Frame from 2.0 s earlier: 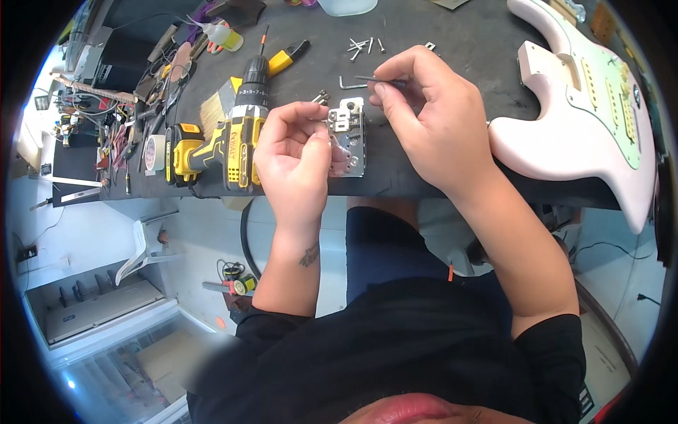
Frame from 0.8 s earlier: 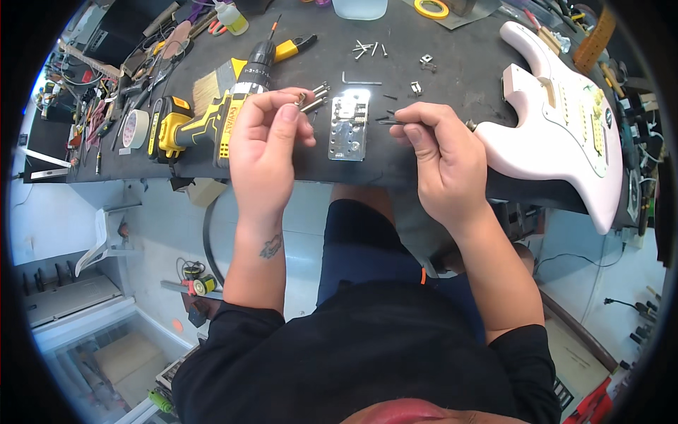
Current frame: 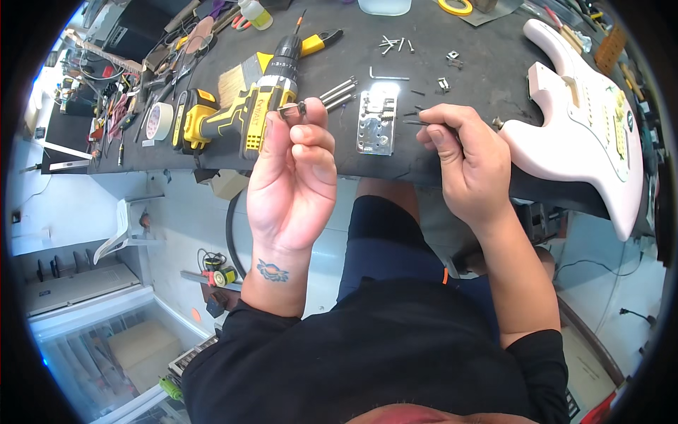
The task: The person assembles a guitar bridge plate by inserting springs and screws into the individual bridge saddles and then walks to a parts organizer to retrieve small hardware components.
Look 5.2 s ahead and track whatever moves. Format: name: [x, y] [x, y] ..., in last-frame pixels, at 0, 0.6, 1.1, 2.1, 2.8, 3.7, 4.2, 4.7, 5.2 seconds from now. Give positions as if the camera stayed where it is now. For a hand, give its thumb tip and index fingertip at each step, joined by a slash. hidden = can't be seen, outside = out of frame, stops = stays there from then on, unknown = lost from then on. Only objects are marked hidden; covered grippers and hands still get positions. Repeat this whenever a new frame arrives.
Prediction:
dark screwdriver bit: [420, 123] [452, 114] hidden hidden hidden hidden hidden hidden hidden
small metal bridge saddle: [296, 108] [340, 126] [406, 253] [396, 236] [392, 224] [402, 228] [409, 243] [356, 175] [345, 132]
left hand: [260, 120]/[289, 107] [290, 140]/[335, 121] [362, 255]/[382, 268] [391, 254]/[368, 242] [391, 245]/[370, 231] [398, 243]/[385, 231] [400, 256]/[396, 259] [351, 187]/[339, 183] [343, 138]/[335, 139]
right hand: [429, 125]/[426, 118] [446, 129]/[436, 117] [412, 258]/[405, 232] [458, 222]/[445, 214] [426, 236]/[410, 226] [431, 235]/[414, 225] [412, 241]/[410, 237] [456, 191]/[449, 186] [438, 130]/[433, 117]

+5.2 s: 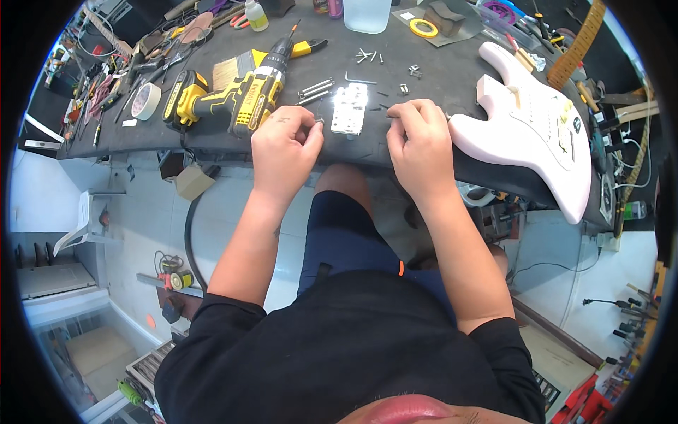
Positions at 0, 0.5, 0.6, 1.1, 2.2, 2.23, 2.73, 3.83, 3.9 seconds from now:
left hand: [316, 126]/[310, 126] [337, 96]/[343, 85] [338, 99]/[345, 90] stops
right hand: [396, 123]/[393, 112] [387, 97]/[389, 88] [385, 96]/[389, 84] [383, 92]/[391, 80] [374, 86]/[376, 69] [374, 86]/[376, 69] [374, 90]/[375, 71] [377, 97]/[381, 62] [379, 96]/[383, 62]

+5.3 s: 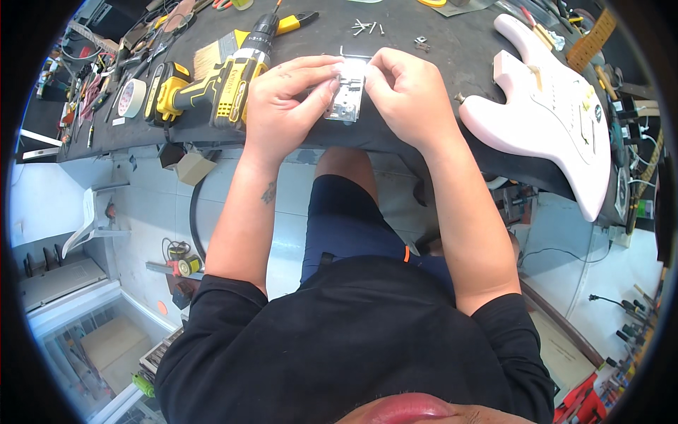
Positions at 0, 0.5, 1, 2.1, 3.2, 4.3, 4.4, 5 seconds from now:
dark screwdriver bit: hidden hidden hidden hidden [397, 81] [377, 81] [380, 82] hidden
left hand: [331, 84]/[341, 68] [330, 84]/[340, 68] [322, 76]/[328, 65] [312, 79]/[337, 68] [333, 84]/[336, 70] stops
right hand: [369, 77]/[373, 80] [368, 75]/[372, 75] [367, 70]/[369, 68] [372, 78]/[367, 72] [398, 82]/[391, 68] [391, 68]/[393, 76] [392, 69]/[393, 74] [373, 73]/[377, 62]

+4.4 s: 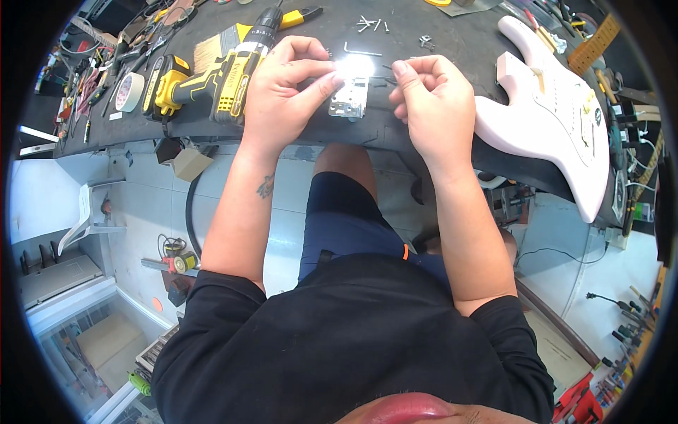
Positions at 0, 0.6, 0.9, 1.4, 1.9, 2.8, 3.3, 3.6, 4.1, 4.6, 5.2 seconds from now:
dark screwdriver bit: [386, 78] hidden hidden hidden hidden [371, 75] [375, 76] [377, 75] [373, 72] [378, 73] [381, 75]
small metal bridge saddle: hidden hidden hidden hidden hidden hidden hidden hidden hidden [326, 64] [330, 31]
left hand: [337, 81]/[340, 67] [337, 80]/[339, 68] [338, 80]/[338, 69] [338, 80]/[338, 69] [336, 80]/[337, 70] [336, 79]/[335, 70] [335, 79]/[334, 69] [337, 79]/[336, 69] [334, 76]/[335, 68] [323, 67]/[322, 59] [323, 28]/[321, 22]
right hand: [398, 66]/[398, 72] [379, 70]/[383, 59] [386, 71]/[381, 53] [385, 71]/[387, 45] [383, 71]/[389, 45] [386, 70]/[382, 46] [385, 81]/[384, 49] [386, 79]/[384, 48] [384, 75]/[381, 43] [385, 81]/[385, 44] [384, 80]/[389, 47]

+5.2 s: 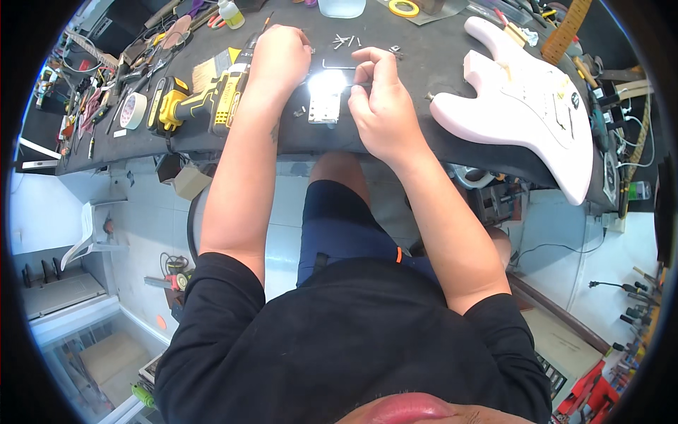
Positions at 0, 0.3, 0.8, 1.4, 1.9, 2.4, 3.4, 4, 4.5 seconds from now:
chrome guitar bridge plate: [325, 99] [325, 99] [330, 97] [333, 99] [332, 98] [332, 100] [327, 98] [325, 88] [401, 13]
left hand: [306, 48]/[304, 43] [297, 57]/[300, 47] [325, 87]/[322, 84] [320, 96]/[322, 84] [329, 97]/[332, 86] [332, 97]/[333, 87] [333, 99]/[327, 76] [338, 117]/[344, 48] [407, 29]/outside
right hand: [358, 90]/[361, 60] [359, 89]/[363, 60] [355, 89]/[361, 60] [357, 91]/[363, 61] [361, 89]/[360, 67] [354, 93]/[356, 86] [352, 93]/[348, 84] [377, 137]/[370, 126] [434, 231]/[436, 227]

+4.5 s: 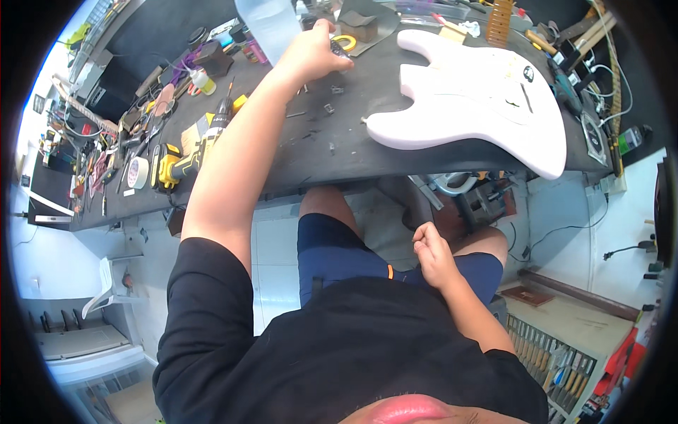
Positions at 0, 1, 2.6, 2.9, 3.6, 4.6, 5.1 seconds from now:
small metal bridge saddle: [269, 106] [269, 106] [269, 106] [269, 106] hidden hidden [306, 122]
left hand: [347, 63]/[329, 30] [342, 88]/[342, 86] [284, 102]/[286, 92] [235, 120]/[236, 111] [303, 118]/[302, 111] [265, 96]/[268, 91] [294, 128]/[298, 124]
right hand: [415, 243]/[417, 239] [350, 164]/[347, 157] unknown

